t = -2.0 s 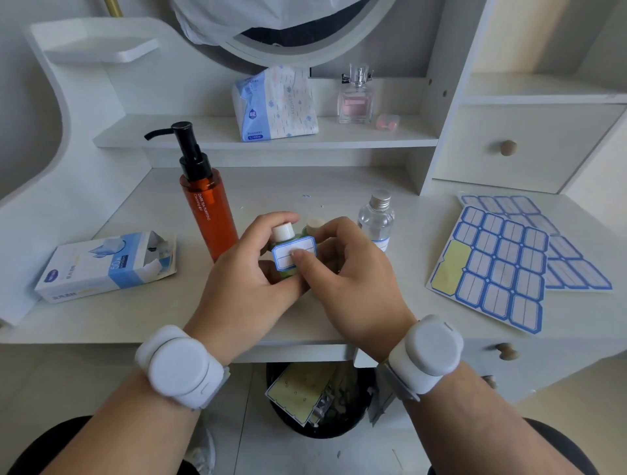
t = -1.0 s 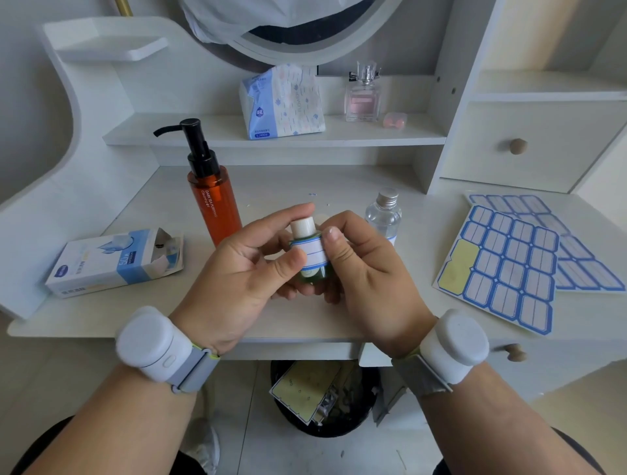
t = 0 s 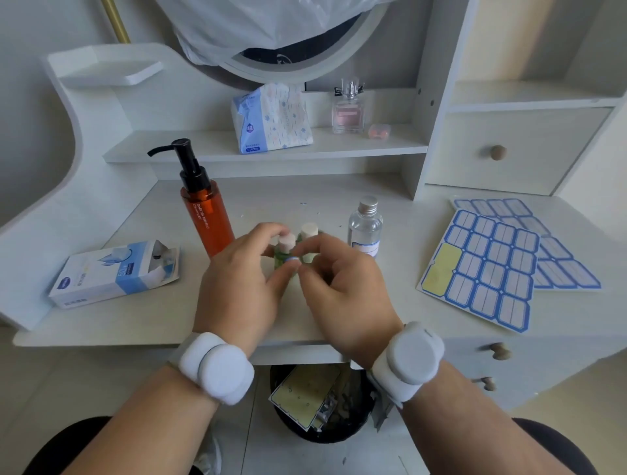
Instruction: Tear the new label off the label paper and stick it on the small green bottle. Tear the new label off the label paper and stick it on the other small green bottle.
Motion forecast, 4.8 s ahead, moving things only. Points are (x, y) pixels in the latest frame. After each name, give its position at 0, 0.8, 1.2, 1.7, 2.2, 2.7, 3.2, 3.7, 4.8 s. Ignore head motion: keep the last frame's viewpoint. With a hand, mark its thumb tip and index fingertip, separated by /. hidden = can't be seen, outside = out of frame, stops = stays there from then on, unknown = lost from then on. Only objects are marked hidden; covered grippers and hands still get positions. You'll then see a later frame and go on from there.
sheet of blue-bordered labels with yellow backing: (484, 267) (484, 267) (483, 268) (480, 263) (476, 261) (478, 272) (478, 277) (477, 279) (487, 276)
left hand: (294, 260)/(288, 231) (472, 271)/(471, 233) (455, 247)/(444, 207) (468, 235)/(451, 203) (468, 232)/(472, 231) (468, 237)/(475, 239) (461, 241)/(473, 237) (442, 245)/(454, 218) (456, 248)/(466, 234)
right hand: (307, 265)/(293, 259) (500, 259)/(488, 250) (498, 262)/(486, 254) (476, 247)/(472, 226) (471, 233)/(471, 217) (472, 233)/(469, 234) (483, 224)/(479, 243) (501, 218)/(498, 235) (518, 216)/(504, 217)

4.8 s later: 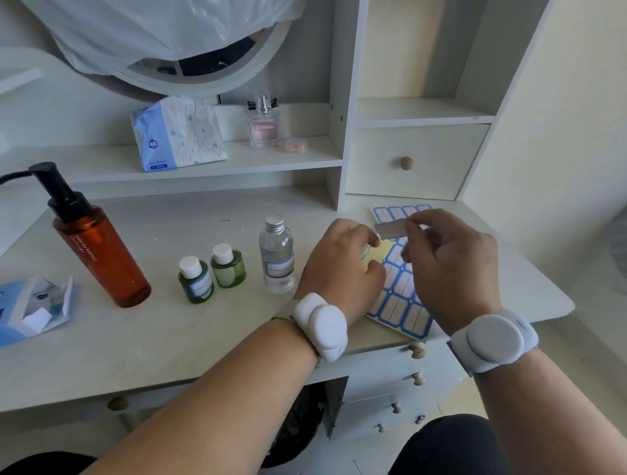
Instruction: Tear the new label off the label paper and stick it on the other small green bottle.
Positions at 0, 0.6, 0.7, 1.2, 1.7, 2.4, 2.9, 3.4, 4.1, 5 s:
small green bottle with white cap: (227, 267) (227, 267) (227, 267) (227, 261) (208, 242) (215, 248) (214, 247) (216, 249) (214, 242) (229, 236)
white label with blue border: (392, 229) (313, 254) (279, 273) (243, 276) (242, 260) (229, 251) (220, 252) (221, 254) (219, 249) (231, 244)
left hand: (369, 258)/(378, 243) (240, 276)/(252, 266) (215, 263)/(214, 237) (228, 278)/(234, 241) (205, 249)/(197, 218) (230, 258)/(214, 216) (218, 258)/(212, 213) (223, 261)/(208, 214) (223, 259)/(204, 206) (197, 246)/(196, 238)
right hand: (418, 225)/(406, 226) (339, 250)/(327, 248) (301, 263)/(291, 263) (262, 263)/(248, 263) (253, 254)/(249, 239) (233, 246)/(234, 231) (223, 248)/(220, 232) (225, 250)/(218, 231) (221, 241)/(226, 237) (223, 250)/(227, 228)

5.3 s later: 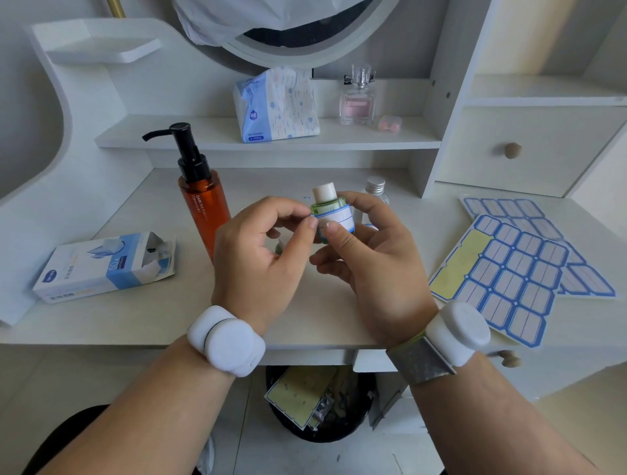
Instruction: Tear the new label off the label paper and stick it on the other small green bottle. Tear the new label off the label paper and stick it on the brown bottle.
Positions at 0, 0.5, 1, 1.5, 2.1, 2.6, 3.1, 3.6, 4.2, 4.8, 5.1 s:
small green bottle with white cap: (331, 212) (328, 216) (332, 219) (367, 231) (397, 242) (384, 250) (379, 251) stops
white label with blue border: (334, 219) (332, 223) (337, 227) (374, 238) (402, 250) hidden hidden hidden hidden hidden hidden
tiny blue label scrap: hidden hidden hidden hidden (342, 249) (346, 268) (357, 416) (336, 399) (322, 386) (326, 382) hidden
left hand: (304, 215)/(303, 213) (298, 216)/(300, 219) (302, 220)/(303, 224) (327, 229)/(322, 237) (336, 246)/(330, 250) (342, 261)/(328, 272) (350, 400)/(336, 415) (312, 385)/(311, 392) (319, 395)/(323, 395) (325, 401)/(327, 385) (337, 413)/(329, 424)
right hand: (326, 226)/(330, 201) (329, 229)/(323, 212) (318, 233)/(322, 216) (350, 239)/(364, 221) (383, 245)/(402, 236) (372, 252)/(392, 245) (372, 255)/(389, 247) (368, 255)/(387, 246) stops

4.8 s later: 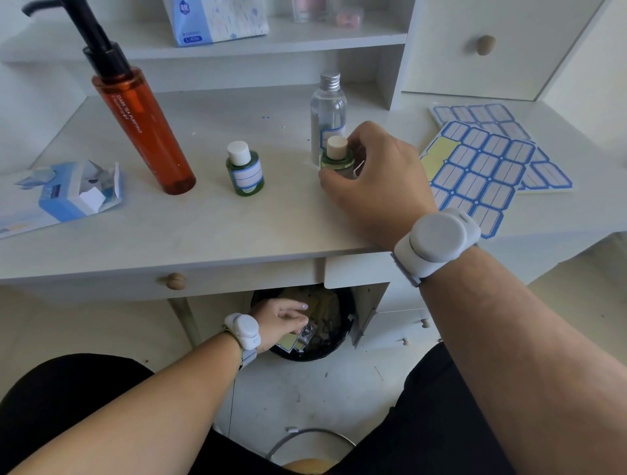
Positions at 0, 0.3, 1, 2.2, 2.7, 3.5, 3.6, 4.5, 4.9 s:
sheet of blue-bordered labels with yellow backing: (474, 175) (474, 175) (474, 175) (477, 207) (476, 214) (484, 217) (479, 218) (486, 215) (455, 216)
tiny blue label scrap: (305, 307) hidden hidden (439, 91) (441, 90) (444, 90) (445, 91) (441, 91) (429, 93)
left hand: (304, 322)/(306, 309) (314, 330)/(307, 339) (461, 200)/(467, 214) (458, 138)/(447, 93) (458, 145)/(450, 96) (464, 145)/(450, 96) (462, 146)/(449, 96) (437, 153)/(447, 100) (428, 146)/(435, 96)
right hand: (327, 165)/(347, 156) (325, 165)/(345, 153) (459, 184)/(469, 163) (456, 140)/(456, 135) (467, 144)/(462, 144) (473, 145)/(470, 160) (471, 145)/(471, 159) (470, 142)/(462, 148) (476, 128)/(471, 138)

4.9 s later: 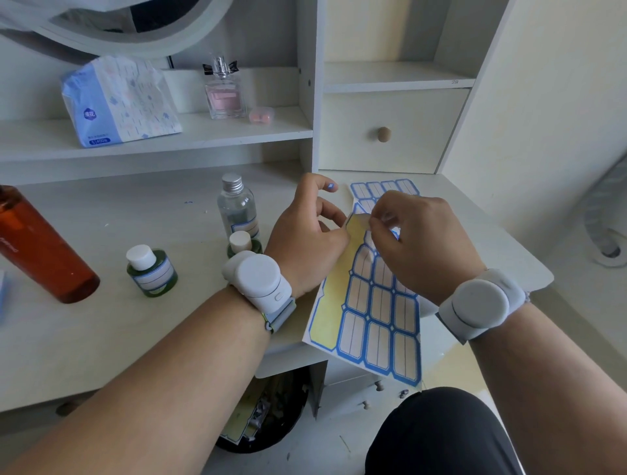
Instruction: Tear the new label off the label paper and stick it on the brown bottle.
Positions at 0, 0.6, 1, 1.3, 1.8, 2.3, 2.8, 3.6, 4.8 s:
brown pump bottle: (33, 238) (33, 238) (33, 238) (33, 238) (33, 238) (33, 238) (33, 238) (11, 239) (22, 240)
sheet of blue-bordered labels with yellow backing: (372, 294) (369, 288) (366, 287) (366, 289) (372, 276) (369, 270) stops
white label with blue border: hidden (367, 211) (369, 209) (367, 218) (369, 219) (310, 216) (59, 300) (20, 304) (25, 297)
tiny blue label scrap: (331, 186) (329, 185) (328, 185) (328, 184) (336, 191) (266, 196) outside outside outside
left hand: (338, 231)/(337, 188) (329, 233)/(334, 189) (329, 232)/(333, 188) (327, 230)/(333, 188) (335, 231)/(338, 195) (275, 246)/(272, 200) outside outside (0, 245)/outside
right hand: (376, 215)/(374, 223) (384, 204)/(383, 215) (383, 202)/(381, 215) (385, 208)/(384, 218) (395, 215)/(386, 217) (357, 224)/(324, 204) (80, 284)/(68, 256) (54, 279)/(29, 290) (52, 288)/(32, 294)

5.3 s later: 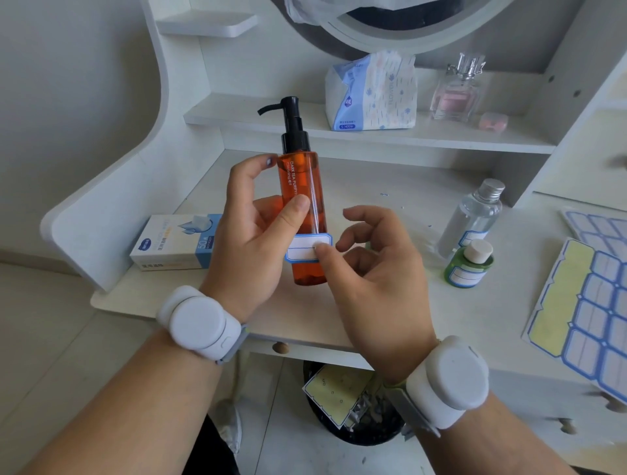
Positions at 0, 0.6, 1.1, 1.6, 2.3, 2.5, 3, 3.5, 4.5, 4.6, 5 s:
brown pump bottle: (303, 200) (305, 197) (309, 190) (320, 194) (306, 198) (308, 196) (315, 201) (315, 208) stops
white label with blue border: (308, 248) (309, 241) (315, 239) (314, 250) (315, 245) (312, 247) (323, 249) (317, 251) stops
tiny blue label scrap: (269, 162) (267, 155) (270, 143) (285, 153) (269, 143) (261, 140) (264, 166) (267, 190) hidden hidden hidden
left hand: (300, 196)/(277, 163) (305, 196)/(274, 153) (315, 206)/(271, 136) (323, 214)/(286, 147) (330, 217)/(271, 136) (330, 219)/(263, 137) (336, 230)/(296, 163) (283, 226)/(273, 189) (357, 432)/(385, 405) (355, 434)/(379, 406) (320, 436)/(328, 428)
right hand: (323, 245)/(339, 219) (311, 240)/(311, 219) (338, 228)/(314, 213) (322, 231)/(315, 216) (336, 233)/(311, 217) (324, 236)/(304, 217) (330, 255)/(326, 206) (326, 258)/(337, 200) (374, 395)/(367, 393) (371, 398)/(364, 400) (376, 407)/(374, 418)

